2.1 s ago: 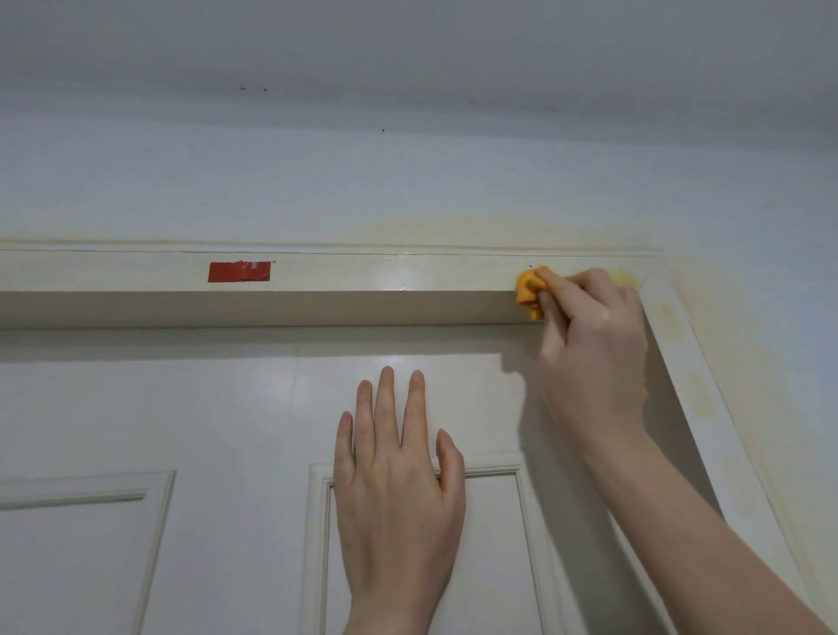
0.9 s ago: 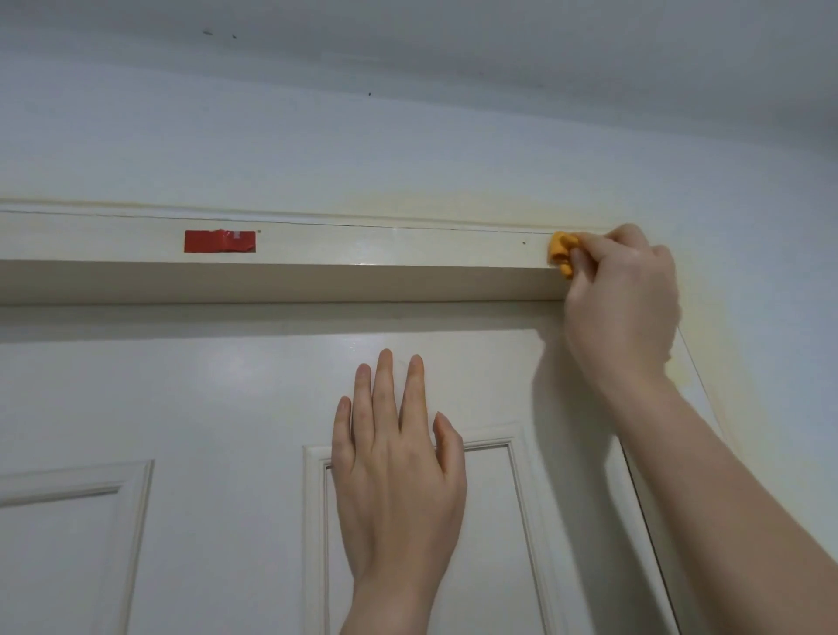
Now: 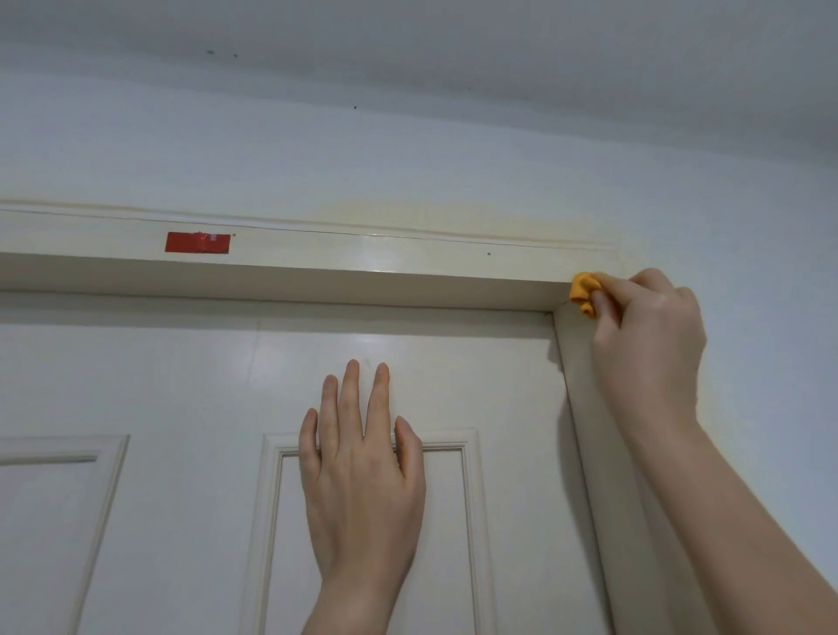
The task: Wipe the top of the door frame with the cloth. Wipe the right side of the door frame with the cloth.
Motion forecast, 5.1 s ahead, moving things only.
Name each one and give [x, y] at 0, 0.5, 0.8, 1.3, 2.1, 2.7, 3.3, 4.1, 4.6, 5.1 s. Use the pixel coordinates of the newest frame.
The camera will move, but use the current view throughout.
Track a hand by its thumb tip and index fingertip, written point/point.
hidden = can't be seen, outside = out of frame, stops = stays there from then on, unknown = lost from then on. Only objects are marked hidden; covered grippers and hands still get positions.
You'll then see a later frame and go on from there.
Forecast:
orange cloth: [584, 292] [586, 296] [603, 311] [582, 278] [583, 305] [621, 358] [592, 346] [604, 384] [651, 416] [656, 475]
left hand: [396, 423]/[377, 369] [429, 424]/[409, 373] [448, 425]/[425, 373] [450, 428]/[428, 376] [465, 436]/[444, 382] [472, 444]/[448, 389] [476, 454]/[449, 396] [480, 468]/[460, 405] [485, 477]/[469, 412] [483, 484]/[474, 419]
right hand: [611, 294]/[597, 287] [610, 298]/[594, 287] [626, 313]/[607, 300] [605, 276]/[583, 270] [602, 302]/[582, 292] [640, 354]/[622, 338] [611, 347]/[593, 329] [625, 388]/[606, 367] [675, 420]/[657, 393] [677, 485]/[661, 452]

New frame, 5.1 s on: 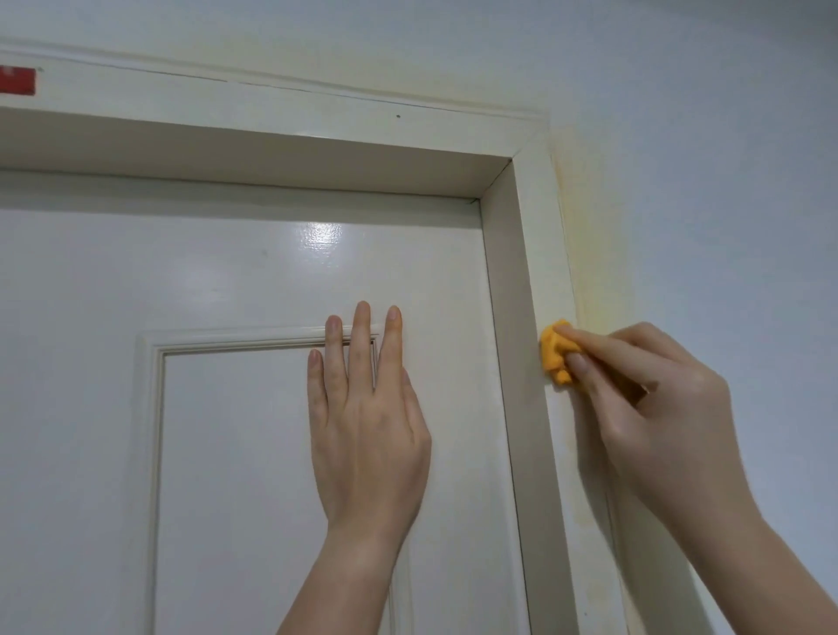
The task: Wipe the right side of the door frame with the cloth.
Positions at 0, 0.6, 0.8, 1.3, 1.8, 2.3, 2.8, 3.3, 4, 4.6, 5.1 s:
orange cloth: [558, 352] [541, 349] [563, 393] [544, 421] [547, 436] [574, 448] [584, 524] [560, 536] [600, 584] [567, 590] [603, 632]
left hand: [392, 373]/[382, 308] [389, 384]/[377, 319] [388, 389]/[380, 324] [385, 392]/[373, 328] [386, 416]/[363, 360] [390, 433]/[368, 377] [391, 478]/[369, 418] [393, 488]/[370, 428] [392, 528]/[367, 470] [391, 543]/[370, 485] [393, 545]/[371, 487]
right hand: [577, 360]/[564, 329] [564, 363]/[550, 332] [587, 408]/[575, 372] [572, 432]/[558, 401] [574, 444]/[557, 417] [602, 465]/[588, 431] [616, 539]/[603, 503] [588, 563]/[577, 521] [627, 607]/[620, 562] [599, 618]/[591, 576] outside/[628, 619]

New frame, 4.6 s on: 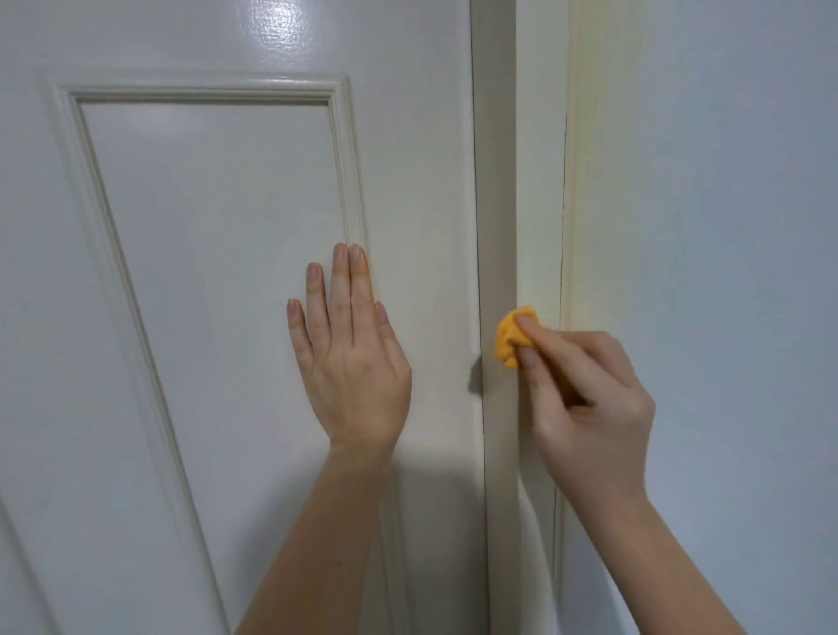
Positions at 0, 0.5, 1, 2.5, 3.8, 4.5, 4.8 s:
orange cloth: [513, 336] [539, 366] [541, 397] [523, 436] [517, 186] outside outside
left hand: [361, 307]/[337, 256] [362, 309]/[338, 258] [363, 309]/[339, 258] [361, 312]/[341, 262] [351, 187]/[315, 109] [128, 79]/outside [15, 99]/outside
right hand: [536, 356]/[535, 324] [557, 387]/[561, 356] [556, 411]/[564, 383] [520, 451]/[563, 412] [513, 205]/[554, 168] outside outside

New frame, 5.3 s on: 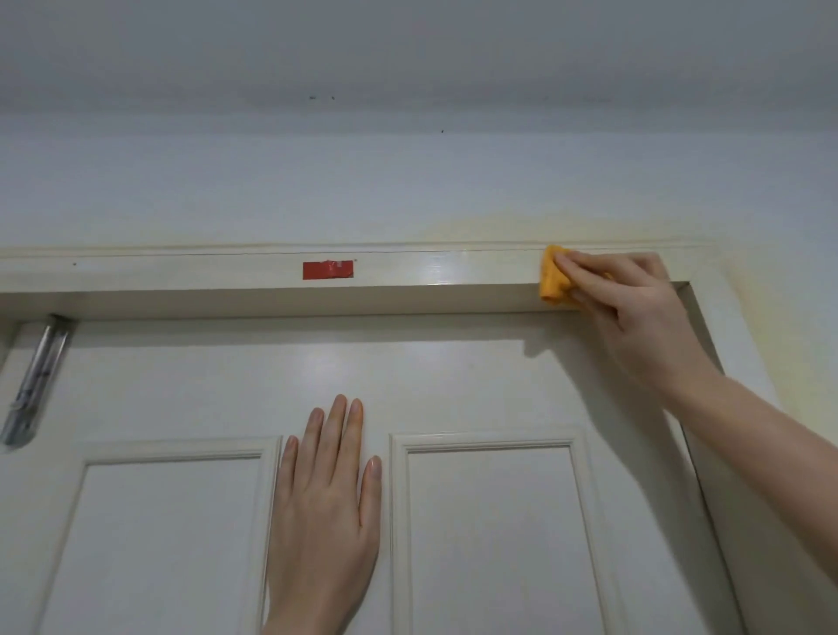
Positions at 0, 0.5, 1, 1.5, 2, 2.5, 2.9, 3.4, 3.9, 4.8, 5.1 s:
orange cloth: [557, 276] [383, 281] [546, 277] [712, 287] outside outside [836, 430] outside [837, 428] [764, 294] [832, 420]
left hand: [368, 463]/[355, 403] [367, 458]/[350, 404] [438, 455]/[411, 401] [487, 471]/[456, 417] [596, 494]/[564, 440] [597, 482]/[568, 432] [596, 483]/[567, 433] [600, 484]/[567, 432] [614, 473]/[579, 420] [621, 476]/[592, 422] [624, 482]/[596, 428]
right hand: [579, 288]/[564, 256] [409, 291]/[383, 257] [570, 286]/[550, 256] [739, 294]/[711, 271] outside outside outside/[827, 389] outside [829, 446]/[817, 436] [753, 268]/[756, 282] [806, 403]/[800, 405]

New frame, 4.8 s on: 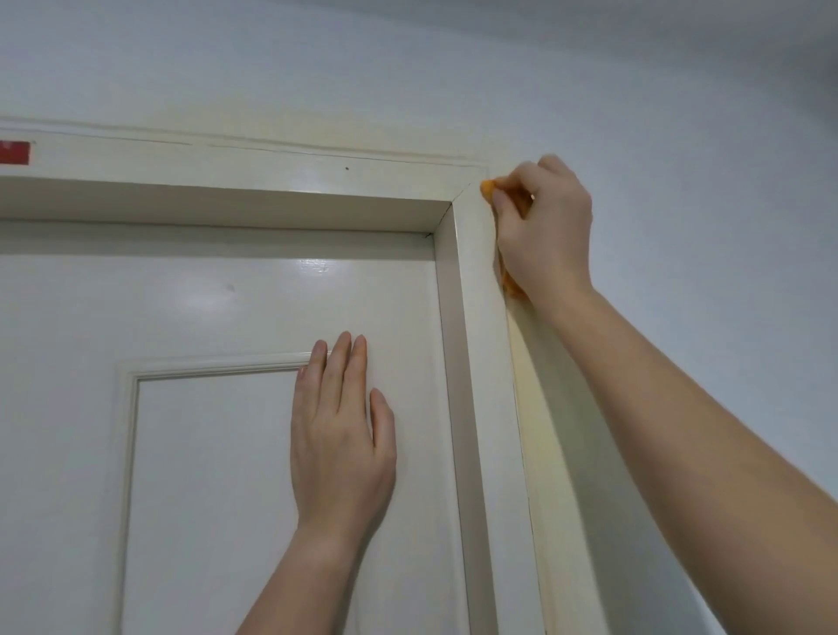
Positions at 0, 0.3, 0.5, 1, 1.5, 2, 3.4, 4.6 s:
orange cloth: [507, 216] [529, 334] [515, 307] [534, 394] [559, 631] [535, 477] [483, 200] outside
left hand: [366, 393]/[351, 343] [369, 398]/[354, 349] [370, 394]/[357, 345] [370, 398]/[353, 348] [387, 439]/[373, 389] [386, 410]/[369, 359] [380, 379]/[368, 324] [420, 628]/outside
right hand: [498, 188]/[502, 203] [515, 319]/[509, 321] [510, 267]/[523, 283] [517, 327]/[528, 341] [553, 582]/[552, 604] [535, 411]/[546, 430] [490, 192]/[477, 191] outside/[445, 632]

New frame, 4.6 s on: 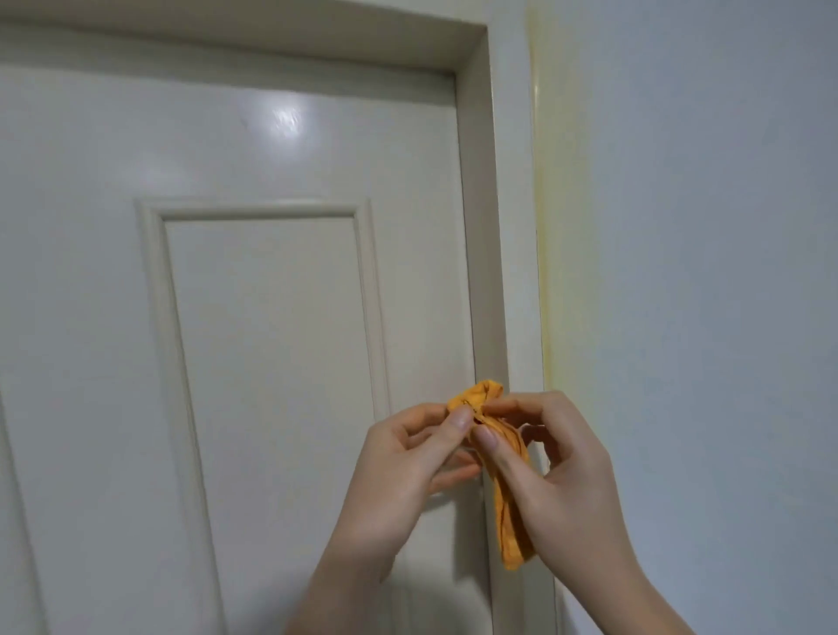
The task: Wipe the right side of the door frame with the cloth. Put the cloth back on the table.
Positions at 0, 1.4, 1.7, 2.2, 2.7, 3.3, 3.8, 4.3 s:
orange cloth: [501, 458] outside outside hidden hidden hidden hidden hidden
left hand: [466, 412]/[480, 422] outside outside unknown
right hand: [483, 433]/[488, 410] outside outside unknown

